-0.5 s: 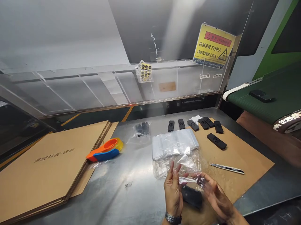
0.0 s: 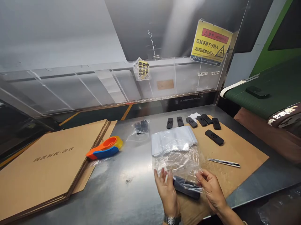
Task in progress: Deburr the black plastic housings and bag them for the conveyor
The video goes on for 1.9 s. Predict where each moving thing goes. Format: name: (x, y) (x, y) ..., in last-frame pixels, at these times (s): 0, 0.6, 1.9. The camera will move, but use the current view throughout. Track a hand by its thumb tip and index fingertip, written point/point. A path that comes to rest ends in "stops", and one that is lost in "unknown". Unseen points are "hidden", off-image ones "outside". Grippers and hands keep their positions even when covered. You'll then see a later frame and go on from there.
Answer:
black plastic housing: (186, 187) (186, 187) (196, 212)
clear plastic bag: (182, 175) (180, 181) (169, 179)
left hand: (168, 173)/(160, 168) (176, 176)/(174, 177) (173, 185)/(176, 185)
right hand: (195, 174)/(197, 180) (179, 176)/(185, 180) (205, 203)/(206, 210)

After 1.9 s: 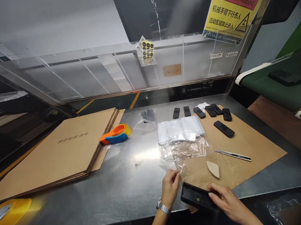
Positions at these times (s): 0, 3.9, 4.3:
black plastic housing: (285, 77) (241, 107) (192, 177)
right hand: (211, 192)/(212, 198) (246, 112)/(249, 105) unknown

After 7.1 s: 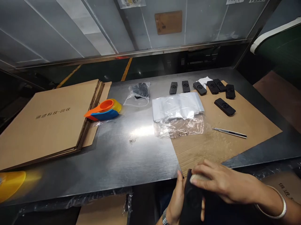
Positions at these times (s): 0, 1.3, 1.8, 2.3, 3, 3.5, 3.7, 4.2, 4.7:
black plastic housing: (193, 199) (187, 183) hidden hidden (176, 172) (164, 163) (161, 164) stops
silver utility knife: (230, 133) (230, 133) (230, 133) (230, 133) (231, 133) (203, 174) (188, 193) stops
beige wedge-shaped pad: (197, 178) (198, 181) (193, 191) (190, 171) (205, 144) stops
left hand: (180, 169)/(204, 182) (194, 199)/(189, 171) unknown
right hand: (210, 182)/(190, 179) (207, 189)/(191, 179) (203, 198)/(183, 191) (193, 177)/(186, 165) (225, 131)/(224, 129) (201, 174)/(201, 181) (186, 194)/(193, 210) (185, 193)/(189, 208) (185, 193)/(192, 208)

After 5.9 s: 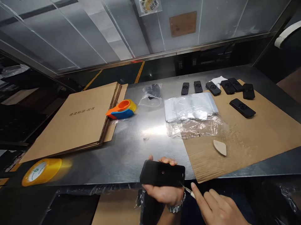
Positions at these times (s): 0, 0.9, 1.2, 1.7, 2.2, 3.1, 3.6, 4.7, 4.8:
black plastic housing: (163, 174) (165, 172) (167, 168) (171, 169) (172, 171) (176, 169) (177, 165) (207, 196) (206, 193)
silver utility knife: (193, 195) (197, 193) (201, 182) (204, 188) (206, 188) (208, 187) (217, 205) (222, 169) (222, 160)
left hand: (143, 181)/(151, 158) (146, 175)/(155, 156) (150, 166)/(160, 153) (157, 161)/(166, 149) (156, 164)/(167, 150) (164, 157)/(174, 148) (167, 154)/(176, 146) (198, 168)/(218, 187) (196, 167)/(216, 185)
right hand: (208, 198)/(194, 185) (207, 197)/(194, 183) (211, 188)/(198, 173) (208, 192)/(197, 176) (210, 190)/(199, 177) (209, 187)/(209, 193) (205, 192)/(206, 207) (204, 166)/(208, 175) (205, 160)/(209, 170)

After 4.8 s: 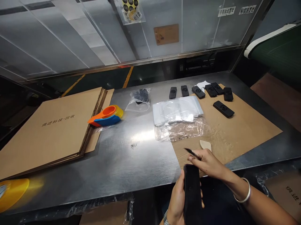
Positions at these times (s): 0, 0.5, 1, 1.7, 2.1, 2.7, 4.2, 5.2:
black plastic housing: (192, 193) (187, 185) (179, 175) (190, 157) (190, 157) (190, 157) (193, 161) (189, 164)
silver utility knife: (197, 157) (196, 161) (209, 170) (223, 138) stops
clear plastic bag: hidden hidden hidden hidden (181, 131) (185, 127) (173, 151) (187, 161)
left hand: (183, 168)/(201, 183) (177, 167)/(190, 171) (172, 158)/(182, 156) (188, 149)/(182, 140) (186, 130)/(187, 129) (184, 115)/(186, 114) (170, 152)/(173, 146) (184, 167)/(188, 161)
right hand: (190, 160)/(194, 169) (188, 167)/(185, 162) (202, 172)/(197, 155) (190, 130)/(189, 130) unknown

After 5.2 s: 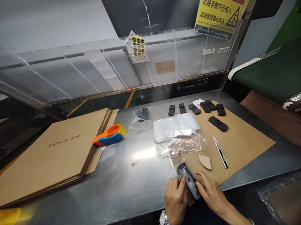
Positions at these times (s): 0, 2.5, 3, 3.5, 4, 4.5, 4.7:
black plastic housing: (218, 124) (218, 124) (218, 124) (217, 122) (212, 134) (183, 182) (186, 188)
left hand: (184, 183)/(187, 177) outside unknown

